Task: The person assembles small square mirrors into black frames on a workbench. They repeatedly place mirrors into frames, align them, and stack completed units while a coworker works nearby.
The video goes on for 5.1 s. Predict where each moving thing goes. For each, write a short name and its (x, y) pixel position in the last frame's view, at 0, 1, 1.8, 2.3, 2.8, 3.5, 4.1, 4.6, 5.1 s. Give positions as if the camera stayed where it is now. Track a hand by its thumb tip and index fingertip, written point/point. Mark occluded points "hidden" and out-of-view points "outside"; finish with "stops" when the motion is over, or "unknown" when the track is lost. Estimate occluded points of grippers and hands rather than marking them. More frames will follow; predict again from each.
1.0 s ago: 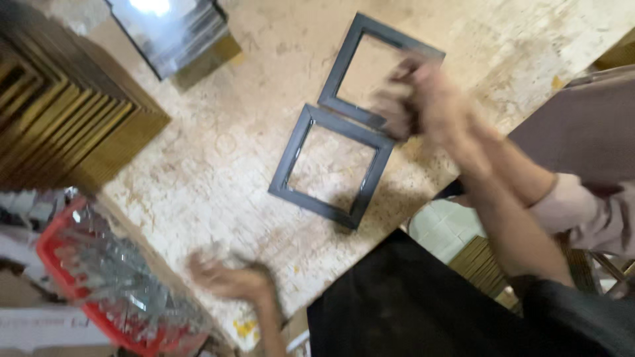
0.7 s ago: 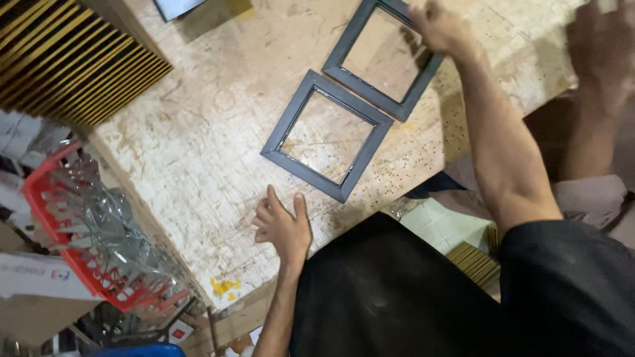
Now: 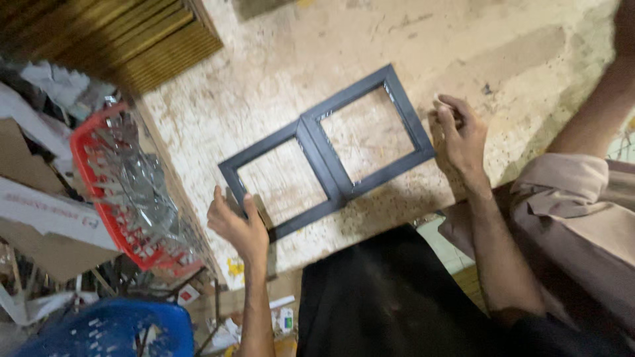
black square frame: (281, 181) (279, 184) (279, 184) (279, 184) (279, 184) (279, 184) (276, 180) (279, 179) (293, 167)
small square mirror: hidden (374, 116) (367, 134) (362, 136) (364, 139) (371, 130) stops
small square mirror: hidden hidden hidden hidden outside (316, 162) (281, 178) (275, 178) (284, 166)
left hand: (248, 195)/(217, 186) (363, 166)/(373, 145) (344, 189)/(326, 157) (334, 150)/(319, 130) outside (258, 216)/(243, 202) (263, 206)/(254, 190) unknown
right hand: (441, 108)/(441, 98) (412, 162)/(405, 135) (390, 133)/(401, 96) (380, 152)/(389, 131) (399, 150)/(406, 134) (357, 175)/(359, 135) (312, 192)/(312, 161) (308, 198)/(312, 164) (319, 183)/(328, 155)

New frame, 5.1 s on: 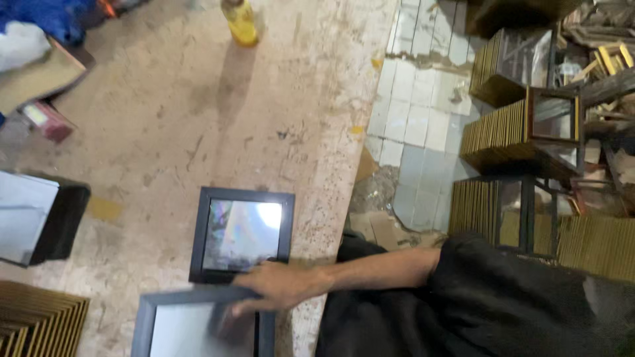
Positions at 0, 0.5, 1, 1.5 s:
black square frame: (203, 332) (231, 238) (219, 321) (202, 292)
black square frame: (243, 236) (240, 243) (207, 323) (194, 287)
small square mirror: (203, 333) (233, 239) (224, 261) (214, 284)
right hand: (242, 311)/(232, 280) (261, 216)/(252, 187) (250, 256)/(232, 240) (247, 251)/(224, 238)

